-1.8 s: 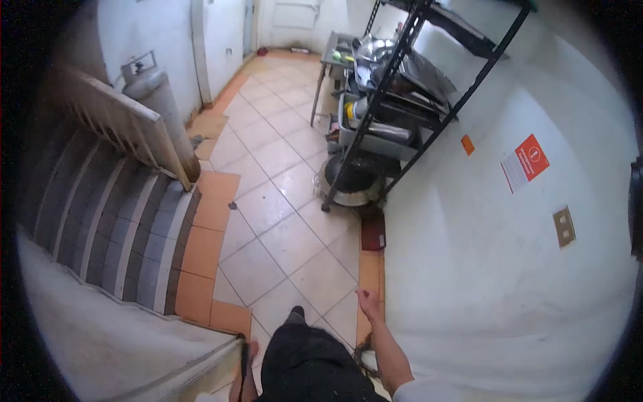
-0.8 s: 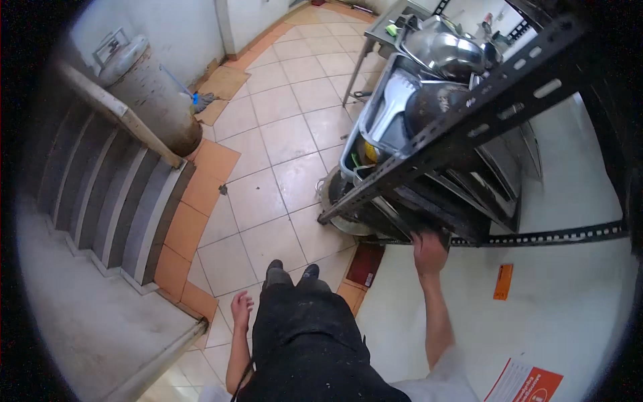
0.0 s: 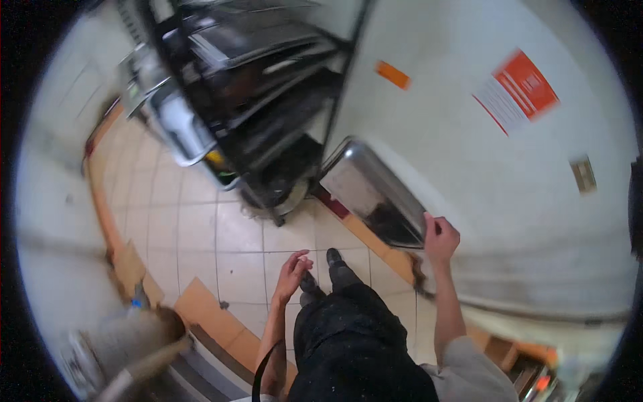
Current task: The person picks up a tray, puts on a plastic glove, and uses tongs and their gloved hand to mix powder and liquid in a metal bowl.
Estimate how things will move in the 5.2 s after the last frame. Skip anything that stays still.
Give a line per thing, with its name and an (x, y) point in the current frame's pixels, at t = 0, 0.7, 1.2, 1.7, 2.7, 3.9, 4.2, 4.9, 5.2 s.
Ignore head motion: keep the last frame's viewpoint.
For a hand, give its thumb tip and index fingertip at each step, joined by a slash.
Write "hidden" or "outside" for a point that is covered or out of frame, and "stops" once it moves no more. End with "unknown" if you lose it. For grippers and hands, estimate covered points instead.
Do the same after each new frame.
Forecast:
stainless steel tray: (374, 193) (496, 296) (507, 379) outside outside outside hidden outside outside
left hand: (301, 260)/(305, 255) (475, 299)/(471, 284) (509, 341)/(503, 341) outside outside outside outside outside outside
right hand: (425, 214)/(430, 228) (479, 329)/(463, 329) (493, 394)/(493, 400) outside outside outside outside outside outside

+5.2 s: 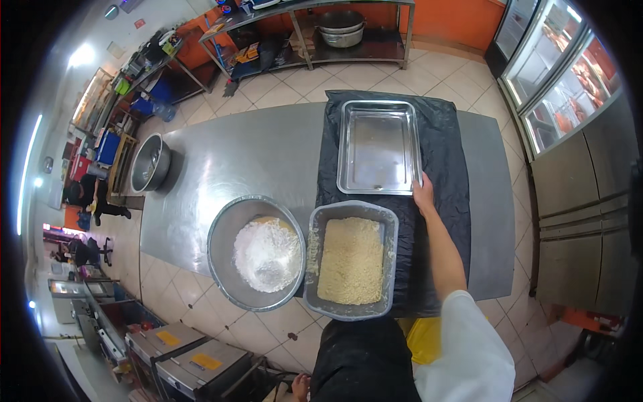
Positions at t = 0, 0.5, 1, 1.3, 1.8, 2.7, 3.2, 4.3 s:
stainless steel tray: (379, 147) (378, 147) (395, 150) (396, 150) (399, 149) hidden hidden (357, 286)
left hand: (302, 372)/(302, 369) (302, 370)/(301, 368) (302, 371)/(302, 369) (304, 373)/(304, 371) (312, 377)/(314, 377) outside outside outside
right hand: (414, 179)/(415, 169) (415, 173)/(419, 179) (431, 177)/(434, 183) (432, 175)/(436, 181) (443, 173)/(443, 170) (233, 382)/(224, 384) outside outside

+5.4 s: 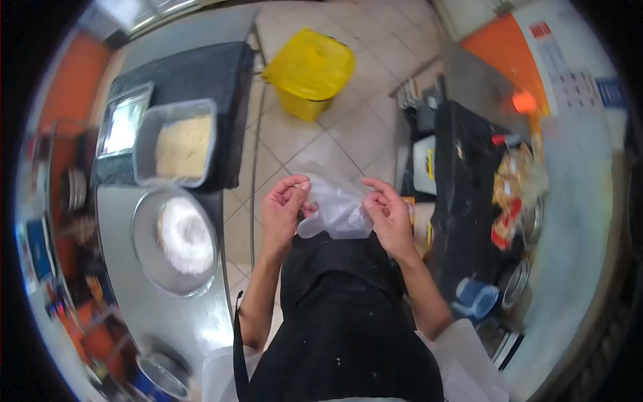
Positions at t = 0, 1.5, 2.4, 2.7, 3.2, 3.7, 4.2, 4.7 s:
clear plastic glove: (335, 206) (426, 310) (463, 307) (445, 326) (444, 321) (446, 316) (447, 319) (446, 334)
left hand: (307, 186)/(308, 182) (440, 293)/(435, 293) (455, 291)/(450, 292) (450, 317)/(441, 316) (447, 310)/(440, 306) (439, 309)/(441, 302) (438, 305)/(438, 302) (453, 316)/(452, 312)
right hand: (366, 202)/(363, 184) (462, 313)/(460, 305) (457, 311)/(455, 314) (435, 322)/(433, 324) (445, 328)/(439, 325) (437, 323)/(433, 326) (442, 335)/(440, 335) (439, 348)/(438, 344)

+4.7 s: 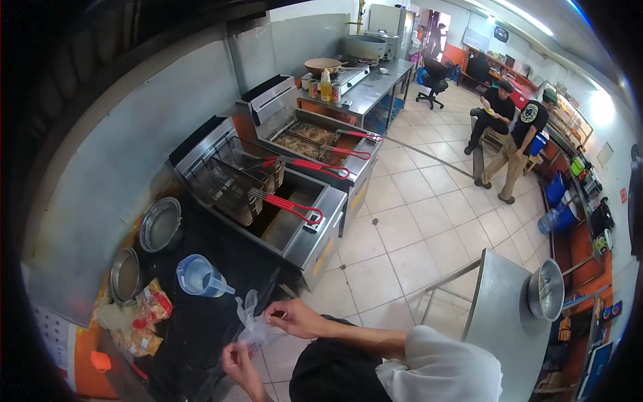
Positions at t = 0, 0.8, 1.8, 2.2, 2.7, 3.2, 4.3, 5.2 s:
clear plastic glove: (254, 326) (298, 329) (277, 301) (266, 300) (263, 290) (271, 293) (256, 297) (273, 304)
left hand: (241, 344)/(241, 347) (284, 399)/(261, 384) (297, 321)/(295, 319) (288, 327)/(284, 326) (276, 320)/(271, 323) (288, 322)/(284, 323) (269, 331)/(265, 332) (299, 337)/(297, 337)
right hand: (268, 321)/(268, 321) (382, 355)/(365, 341) (294, 298)/(278, 292) (275, 300)/(267, 293) (276, 299)/(264, 294) (287, 274)/(264, 272) (256, 305)/(249, 290) (257, 292)/(254, 283)

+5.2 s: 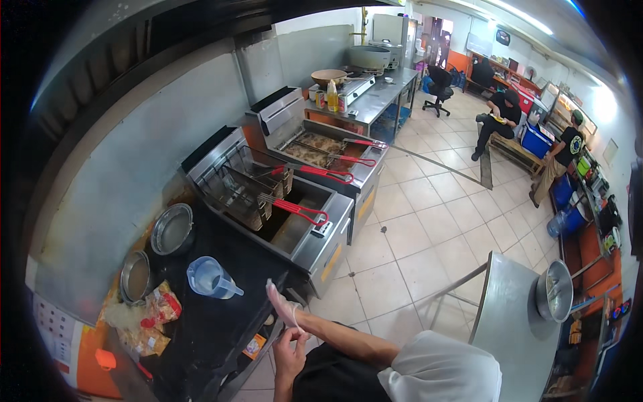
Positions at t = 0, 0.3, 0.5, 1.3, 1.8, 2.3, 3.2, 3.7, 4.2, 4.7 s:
clear plastic glove: (281, 304) (273, 312) (282, 310) (272, 354) (279, 180) (280, 157) (268, 351) outside (287, 399) (255, 270)
metal tongs with red handle: (266, 173) (266, 173) (266, 173) (266, 173) (266, 173) (262, 166) (237, 398) outside outside outside
left hand: (305, 335)/(303, 335) (308, 339)/(305, 338) (313, 342)/(309, 342) (286, 339)/(292, 336) (293, 293)/(291, 291) (316, 387)/(315, 388) (309, 396)/(301, 392) outside outside outside
right hand: (266, 292)/(264, 284) (262, 301)/(250, 305) (270, 293)/(255, 296) (284, 366)/(256, 395) (263, 201)/(251, 200) (279, 165)/(279, 163) (259, 368)/(257, 368) outside outside (228, 261)/(240, 266)

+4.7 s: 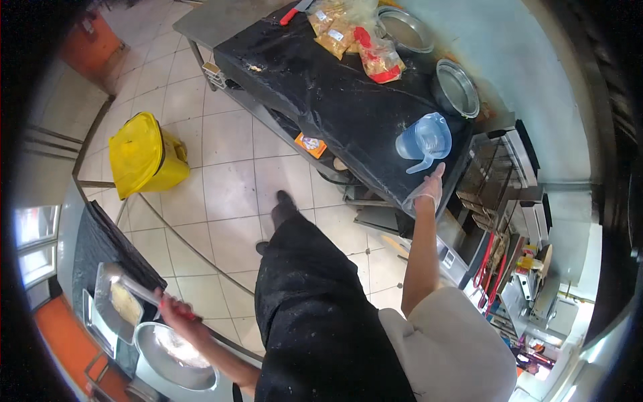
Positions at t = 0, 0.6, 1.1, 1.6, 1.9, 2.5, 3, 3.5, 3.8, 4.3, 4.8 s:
clear plastic glove: (427, 191) (418, 186) (453, 179) (323, 77) (118, 185) (84, 299) (89, 322) (92, 323) (95, 311) (107, 322) (114, 323)
metal tongs with red handle: (149, 294) (213, 277) (236, 287) (198, 308) (211, 357) (215, 352) (213, 342) (217, 362) (223, 368) (238, 374) (247, 383)
translucent blue measuring jug: (424, 140) (425, 144) (430, 135) (247, 79) (108, 209) (116, 315) (123, 334) (126, 339) (126, 333) (128, 346) (131, 356)
left hand: (166, 299)/(159, 291) (236, 290)/(233, 290) (256, 294)/(260, 296) (229, 313)/(223, 310) (234, 356)/(233, 359) (217, 341)/(230, 346) (204, 326)/(221, 329) (214, 347)/(226, 350) (221, 352)/(233, 355) (240, 355)/(247, 357) (248, 360)/(254, 363)
right hand: (443, 166)/(429, 171) (427, 166)/(421, 172) (444, 165)/(448, 160) (294, 83)/(290, 66) (114, 204)/(100, 184) (95, 312)/(87, 300) (103, 334)/(97, 324) (107, 337)/(103, 329) (108, 325)/(106, 324) (120, 339)/(115, 334) (123, 347)/(121, 334)

